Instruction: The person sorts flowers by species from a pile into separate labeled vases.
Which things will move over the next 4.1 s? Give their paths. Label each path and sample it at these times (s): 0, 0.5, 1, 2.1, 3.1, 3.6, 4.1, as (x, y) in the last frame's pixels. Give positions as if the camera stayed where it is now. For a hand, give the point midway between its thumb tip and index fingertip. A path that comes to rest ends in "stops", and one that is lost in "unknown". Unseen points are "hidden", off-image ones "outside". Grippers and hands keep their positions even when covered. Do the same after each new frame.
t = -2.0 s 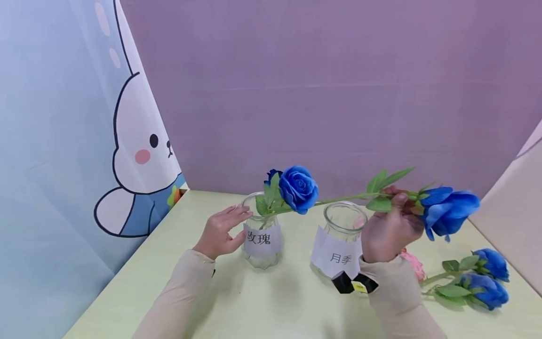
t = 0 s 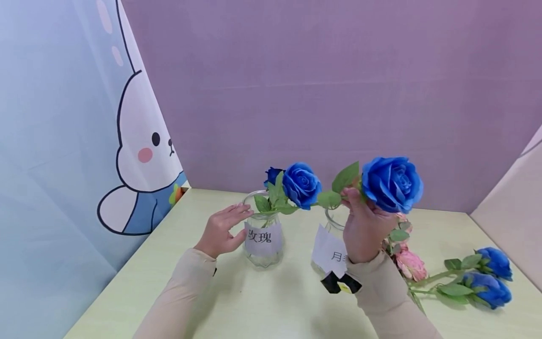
blue rose: (391, 185) (381, 181) (368, 173) (344, 171) (320, 176) (312, 179) (313, 185)
right hand: (361, 183) (351, 189) (344, 180) (320, 177) (300, 185) (291, 191) (291, 193)

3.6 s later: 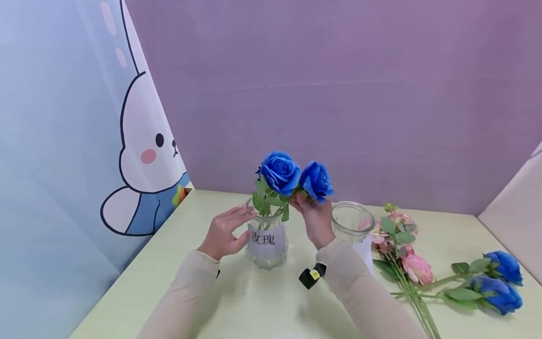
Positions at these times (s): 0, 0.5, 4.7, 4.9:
blue rose: (505, 267) (505, 267) hidden (518, 226)

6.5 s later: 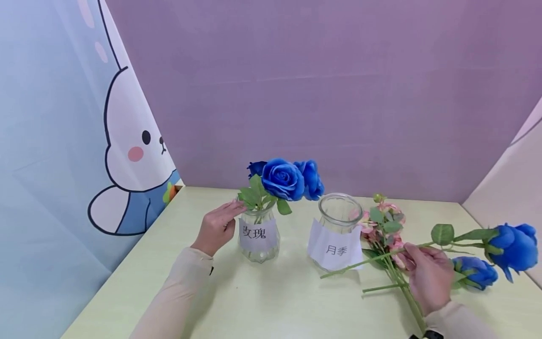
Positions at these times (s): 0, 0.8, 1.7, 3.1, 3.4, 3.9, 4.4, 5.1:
blue rose: (512, 249) (481, 258) (439, 248) (470, 199) (446, 173) (401, 146) (370, 143) (337, 146)
right hand: (407, 244) (376, 238) (344, 227) (353, 181) (336, 172) (314, 170) (299, 176) (284, 188)

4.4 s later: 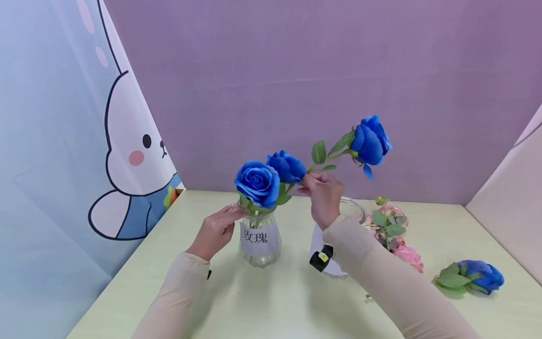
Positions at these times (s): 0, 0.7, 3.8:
blue rose: (370, 141) (337, 146) (318, 158)
left hand: (239, 217) (238, 216) (250, 215)
right hand: (299, 177) (284, 189) (277, 214)

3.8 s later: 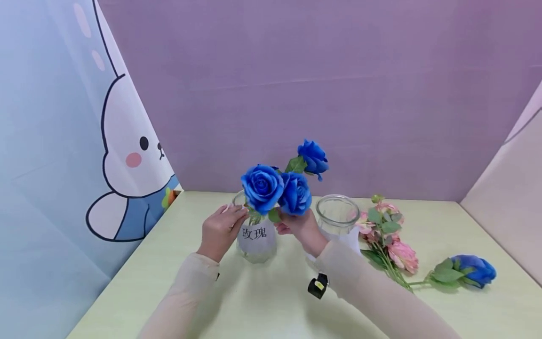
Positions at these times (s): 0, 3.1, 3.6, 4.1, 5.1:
blue rose: (313, 157) (296, 141) stops
blue rose: (474, 270) (474, 270) (478, 260) (481, 251) (460, 237)

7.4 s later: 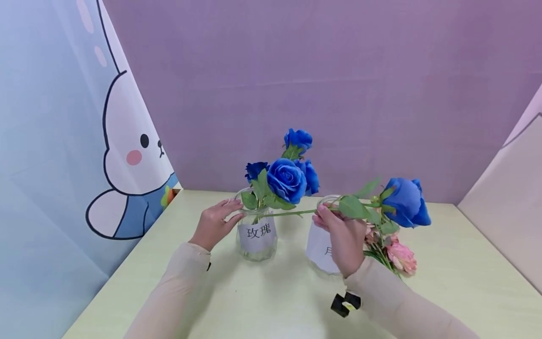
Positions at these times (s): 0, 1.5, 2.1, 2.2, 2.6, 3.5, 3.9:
blue rose: (406, 202) (371, 186) (359, 158) (351, 161) (322, 171) (287, 160) (290, 161)
right hand: (319, 203) (297, 189) (297, 194) unknown

